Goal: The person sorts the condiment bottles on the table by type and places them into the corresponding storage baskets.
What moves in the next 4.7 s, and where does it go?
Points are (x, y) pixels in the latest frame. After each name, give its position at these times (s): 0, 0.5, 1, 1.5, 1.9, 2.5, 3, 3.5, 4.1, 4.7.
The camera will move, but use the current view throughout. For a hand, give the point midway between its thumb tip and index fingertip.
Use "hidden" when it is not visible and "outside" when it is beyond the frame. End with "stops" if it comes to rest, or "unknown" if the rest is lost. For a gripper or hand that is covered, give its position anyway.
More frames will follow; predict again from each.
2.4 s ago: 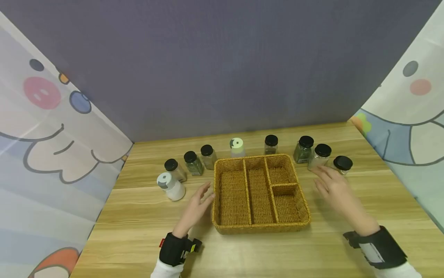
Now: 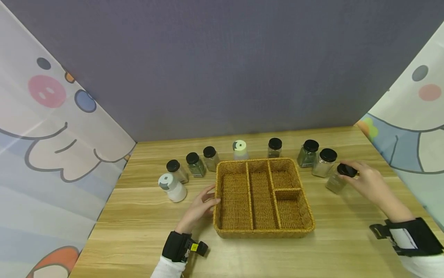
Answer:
black-lidded jar of brown spice: (341, 178) (338, 174) (329, 169) (319, 162) (302, 158) (278, 157) (267, 161) (262, 163) (261, 166) (260, 168)
right hand: (348, 171) (344, 167) (333, 161) (320, 155) (304, 151) (277, 151) (264, 154) (259, 158) (257, 161) (255, 165)

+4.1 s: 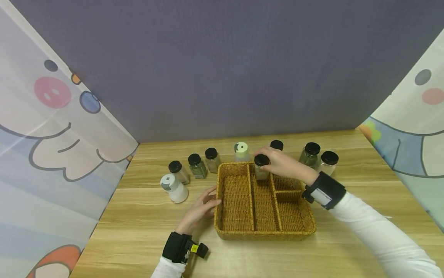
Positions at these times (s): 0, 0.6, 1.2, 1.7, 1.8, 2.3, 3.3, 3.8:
right hand: (258, 163) (256, 167) (256, 168) (255, 169) (256, 169) (256, 169) (261, 154) (269, 145)

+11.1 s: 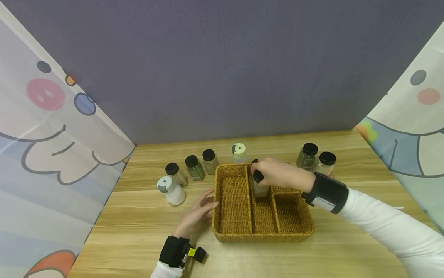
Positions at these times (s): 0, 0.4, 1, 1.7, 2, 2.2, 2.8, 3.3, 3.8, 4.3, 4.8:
right hand: (258, 184) (257, 184) (256, 186) (256, 189) (256, 189) (256, 189) (256, 187) (261, 171) (292, 153) (313, 155) (324, 157)

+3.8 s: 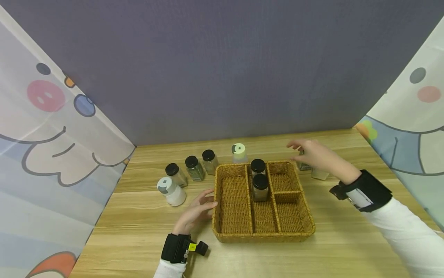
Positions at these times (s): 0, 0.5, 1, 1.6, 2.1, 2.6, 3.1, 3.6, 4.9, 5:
black-lidded jar of pale powder: (321, 173) (321, 173) (323, 167) (323, 167) (322, 166) (321, 168) (321, 167) (319, 165) (299, 163) (296, 164)
right hand: (291, 153) (312, 154) (324, 157) (326, 159) (326, 160) (325, 160) (325, 158) (321, 156) (301, 153) (299, 154)

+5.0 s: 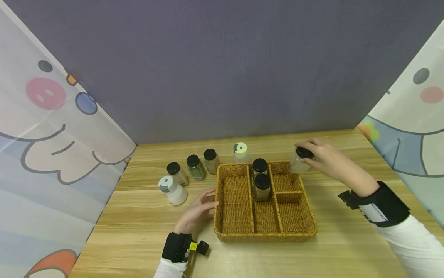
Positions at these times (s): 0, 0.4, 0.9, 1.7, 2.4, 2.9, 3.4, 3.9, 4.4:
black-lidded jar of pale powder: (301, 160) (294, 161) (288, 164) (285, 167) (282, 171) stops
right hand: (302, 153) (295, 155) (288, 158) (285, 162) (282, 166) stops

